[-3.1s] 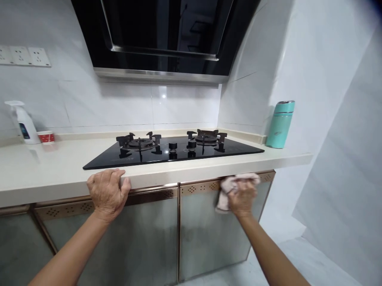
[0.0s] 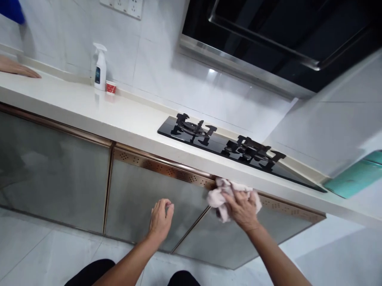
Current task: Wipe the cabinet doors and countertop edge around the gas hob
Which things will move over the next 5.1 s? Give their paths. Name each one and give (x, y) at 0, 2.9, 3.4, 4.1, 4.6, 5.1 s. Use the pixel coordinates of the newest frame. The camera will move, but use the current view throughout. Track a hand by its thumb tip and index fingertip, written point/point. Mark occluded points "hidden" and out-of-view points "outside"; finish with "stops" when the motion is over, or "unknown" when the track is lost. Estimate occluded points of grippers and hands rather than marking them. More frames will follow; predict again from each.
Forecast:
pale pink cleaning cloth: (232, 199) (173, 242) (183, 233) (135, 171) (193, 188) (114, 164)
left hand: (171, 207)/(172, 207) (177, 222)/(181, 221) (190, 243)/(182, 210) (151, 179)/(134, 165) (189, 197)/(197, 188) (128, 174)/(115, 161)
right hand: (226, 205)/(218, 198) (181, 224)/(185, 224) (184, 223)/(183, 218) (207, 164)/(209, 159) stops

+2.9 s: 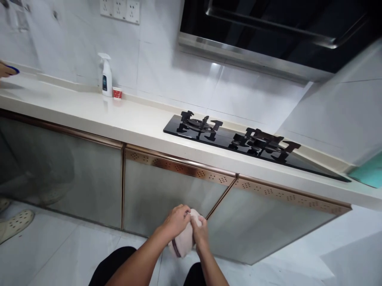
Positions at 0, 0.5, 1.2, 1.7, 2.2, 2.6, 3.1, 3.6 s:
pale pink cleaning cloth: (185, 234) (193, 224) (144, 169) (200, 183) (125, 164) (137, 206) (152, 170) (150, 219)
left hand: (187, 215)/(191, 214) (201, 234)/(191, 203) (159, 176)/(142, 163) (197, 191)/(204, 182) (138, 173)/(126, 161) (136, 214)/(140, 207) (164, 181)/(158, 167) (156, 223)/(161, 218)
right hand: (192, 217)/(196, 218) (194, 216)/(192, 211) (212, 158)/(214, 153) stops

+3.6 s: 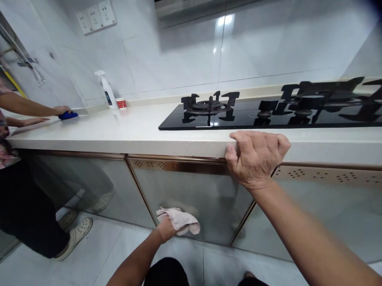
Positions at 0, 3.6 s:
pale pink cleaning cloth: (178, 221) (206, 208)
left hand: (186, 225)/(191, 219) (210, 211)/(208, 205)

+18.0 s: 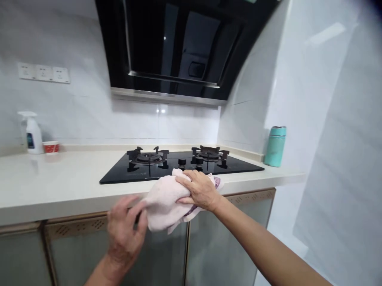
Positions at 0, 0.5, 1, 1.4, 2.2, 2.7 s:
pale pink cleaning cloth: (176, 200) (252, 182) (274, 173) (211, 183) (238, 160) (209, 168)
left hand: (143, 211)/(146, 202) (149, 194)/(145, 182) (146, 191)/(144, 184) (146, 193)/(144, 185) stops
right hand: (177, 204)/(176, 179) (254, 170)/(251, 167) (274, 172)/(276, 167) (215, 185)/(221, 175) (228, 160)/(234, 160) (200, 171)/(205, 169)

